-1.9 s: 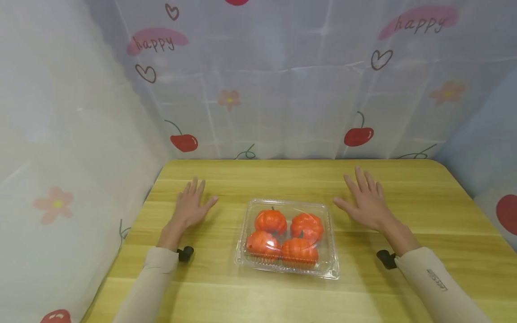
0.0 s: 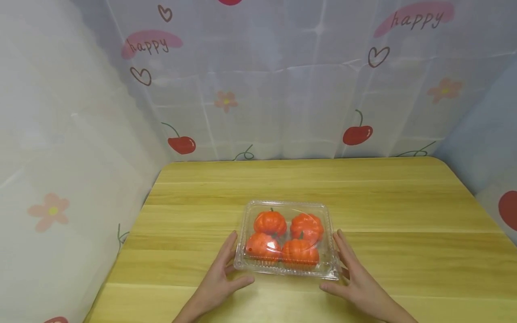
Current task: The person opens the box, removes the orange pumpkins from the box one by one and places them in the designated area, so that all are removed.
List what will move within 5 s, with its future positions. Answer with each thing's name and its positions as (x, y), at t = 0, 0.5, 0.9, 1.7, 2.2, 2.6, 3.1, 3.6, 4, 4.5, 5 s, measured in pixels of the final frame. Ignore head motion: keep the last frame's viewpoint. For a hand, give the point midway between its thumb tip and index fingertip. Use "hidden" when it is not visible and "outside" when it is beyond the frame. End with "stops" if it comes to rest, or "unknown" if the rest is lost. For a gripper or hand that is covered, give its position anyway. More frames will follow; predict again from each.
right hand: (328, 256) (328, 253) (329, 252) (329, 251) (334, 248) (330, 248) (329, 248) (306, 244) (299, 250) stops

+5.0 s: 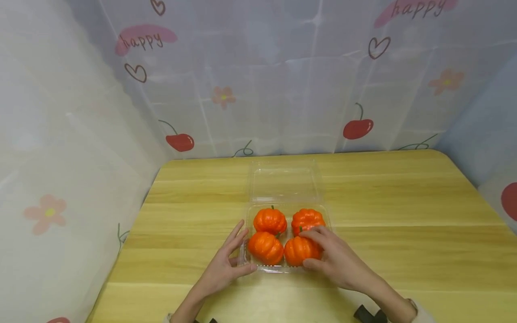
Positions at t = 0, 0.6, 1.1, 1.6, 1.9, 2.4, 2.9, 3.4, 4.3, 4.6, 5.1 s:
small orange pumpkin: (303, 251) (312, 239) (327, 232) (349, 222) (357, 219) (360, 218) (356, 216) stops
right hand: (302, 249) (315, 239) (330, 233) (351, 227) (359, 223) (360, 216) (358, 214) (360, 214) (357, 217) (337, 219) (305, 223)

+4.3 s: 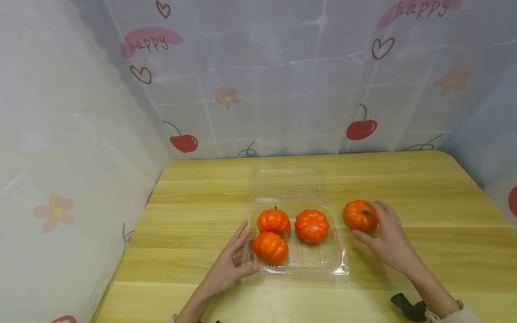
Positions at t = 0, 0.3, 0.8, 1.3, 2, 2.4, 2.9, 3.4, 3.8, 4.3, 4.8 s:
small orange pumpkin: (312, 226) (312, 226) (310, 224) (311, 225) (310, 225) (308, 224) (313, 224) (324, 229) (334, 226) (344, 229) (357, 229)
right hand: (361, 218) (341, 220) (308, 224) (308, 224) (309, 225) (308, 223) (309, 224) (323, 229) (333, 223) (341, 228) (355, 225)

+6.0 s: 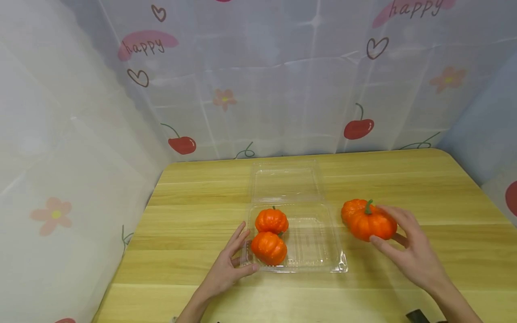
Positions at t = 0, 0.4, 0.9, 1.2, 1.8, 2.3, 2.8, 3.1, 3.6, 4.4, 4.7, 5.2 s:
small orange pumpkin: (373, 224) (375, 224) (389, 216) (394, 213) (399, 213) (395, 217) stops
right hand: (374, 223) (377, 228) (391, 222) (397, 214) (405, 208) (404, 214) (404, 213) (405, 213) (410, 212) (348, 218) (317, 229) (290, 244)

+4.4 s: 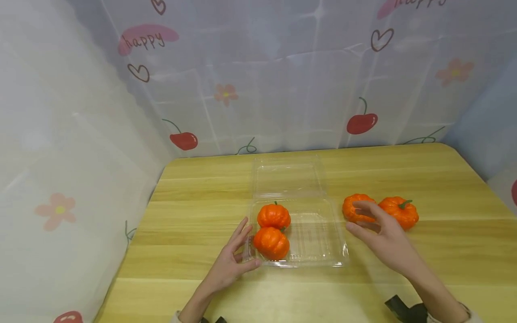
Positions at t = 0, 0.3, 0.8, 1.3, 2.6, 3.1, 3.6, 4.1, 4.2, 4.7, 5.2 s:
small orange pumpkin: (271, 243) (271, 243) (271, 243) (272, 244) (273, 242) (276, 242) (278, 239) (291, 239) (293, 239) (312, 231) (327, 232)
right hand: (350, 214) (320, 225) (292, 240) (278, 240) (277, 240) (281, 240) (284, 237) (293, 239) (296, 240) (317, 231) (338, 235)

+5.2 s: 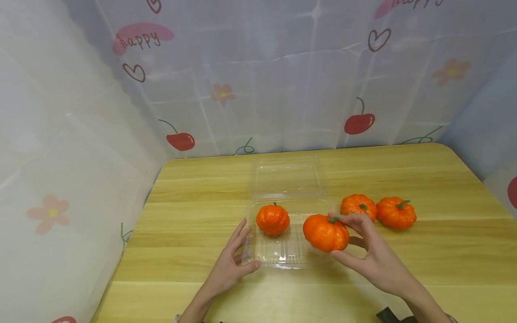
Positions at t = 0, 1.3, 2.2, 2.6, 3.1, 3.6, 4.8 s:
small orange pumpkin: (326, 233) (364, 237) (371, 243) stops
right hand: (337, 236) (366, 244) (374, 250) (374, 252) (373, 250) (373, 245) (326, 232)

